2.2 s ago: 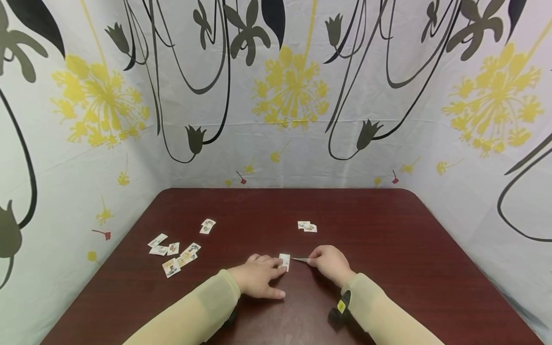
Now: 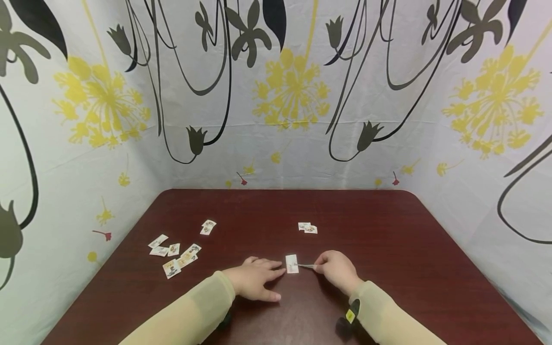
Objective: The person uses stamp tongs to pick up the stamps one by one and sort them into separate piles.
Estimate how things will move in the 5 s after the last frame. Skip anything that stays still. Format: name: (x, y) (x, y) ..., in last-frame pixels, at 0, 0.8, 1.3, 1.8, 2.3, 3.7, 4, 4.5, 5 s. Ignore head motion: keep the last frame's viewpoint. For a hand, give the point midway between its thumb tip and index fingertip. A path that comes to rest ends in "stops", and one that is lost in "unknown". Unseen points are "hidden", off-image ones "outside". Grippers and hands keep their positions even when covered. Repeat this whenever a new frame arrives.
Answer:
metal stamp tongs: (309, 265) (327, 258) (341, 254) (348, 245) (353, 237) (353, 235) (355, 235) (356, 237) (357, 240)
white stamp with pale print: (292, 264) (310, 255) (323, 251) (332, 240) (338, 232) stops
orange and white portrait stamp: (192, 251) (192, 251) (192, 251) (192, 251) (192, 251) (203, 253) (214, 254) (230, 258) (244, 259)
left hand: (289, 284) (248, 265) (220, 263) (201, 263) (196, 263) (210, 269) (220, 272) (234, 276) (247, 278)
right hand: (320, 269) (338, 261) (351, 256) (359, 247) (364, 241) (365, 240) (366, 241) (368, 243) (366, 245)

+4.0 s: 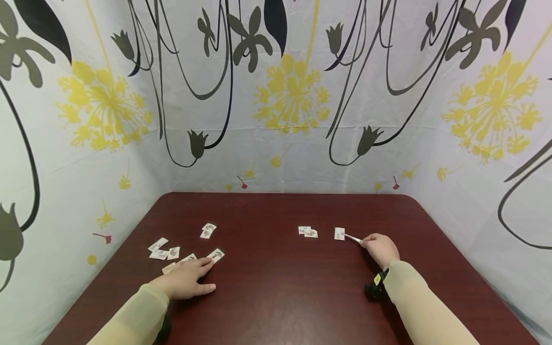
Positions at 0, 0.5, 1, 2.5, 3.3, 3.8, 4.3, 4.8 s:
metal stamp tongs: (355, 239) (357, 241) (357, 244) (321, 257) (311, 260) (308, 260) (305, 261) (304, 260)
orange and white portrait stamp: (214, 257) (230, 261) (244, 262) (273, 265) (282, 264) stops
left hand: (220, 276) (234, 280) (247, 281) (276, 284) (285, 284) unknown
right hand: (367, 245) (369, 247) (367, 249) (333, 260) (322, 262) (320, 263) (316, 264) (315, 263)

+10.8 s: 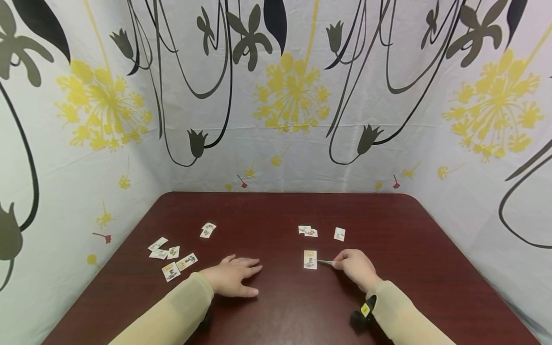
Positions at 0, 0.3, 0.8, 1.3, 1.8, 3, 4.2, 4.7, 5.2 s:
metal stamp tongs: (328, 262) (339, 262) (360, 261) (376, 260) (380, 251) (383, 244) (367, 259) (343, 260) (326, 261)
orange and white portrait stamp: (310, 260) (321, 260) (341, 258) (359, 254) (363, 245) (366, 240) stops
orange and white portrait stamp: (187, 262) (187, 262) (189, 261) (190, 260) (207, 261) hidden (238, 264) (250, 265) (263, 265)
left hand: (265, 280) (244, 279) (210, 272) (202, 275) (217, 277) unknown
right hand: (339, 265) (350, 266) (371, 265) (388, 264) (391, 255) (397, 250) (379, 263) (355, 264) (338, 264)

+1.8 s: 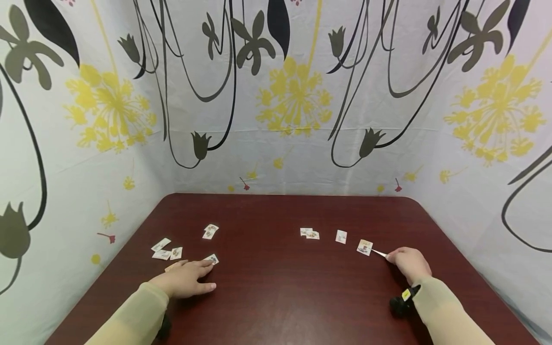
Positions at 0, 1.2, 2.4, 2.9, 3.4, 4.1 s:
metal stamp tongs: (381, 254) (385, 247) (368, 261) (345, 263) (327, 263) (313, 264)
orange and white portrait stamp: (210, 262) hidden (240, 264) (252, 266) (265, 266) hidden
right hand: (393, 258) (399, 253) (381, 265) (357, 266) (339, 266) (325, 267)

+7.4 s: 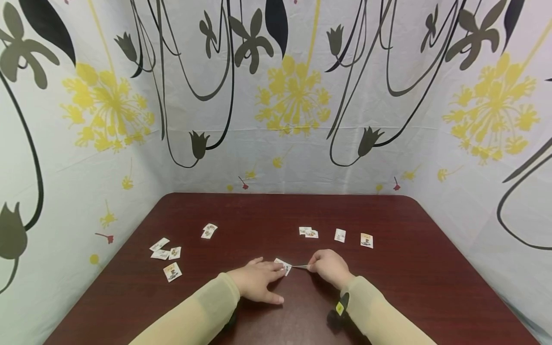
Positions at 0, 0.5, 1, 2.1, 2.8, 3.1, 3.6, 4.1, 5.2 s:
metal stamp tongs: (302, 266) (300, 264) (302, 265) (305, 268) (305, 266) (306, 267) (306, 269) (308, 268) (342, 261)
orange and white portrait stamp: (283, 266) (284, 266) (284, 266) (285, 266) (286, 267) (287, 267) (287, 267) (290, 267) (324, 258)
right hand: (314, 269) (311, 265) (313, 267) (316, 269) (317, 269) (318, 270) (316, 271) (319, 271) (354, 264)

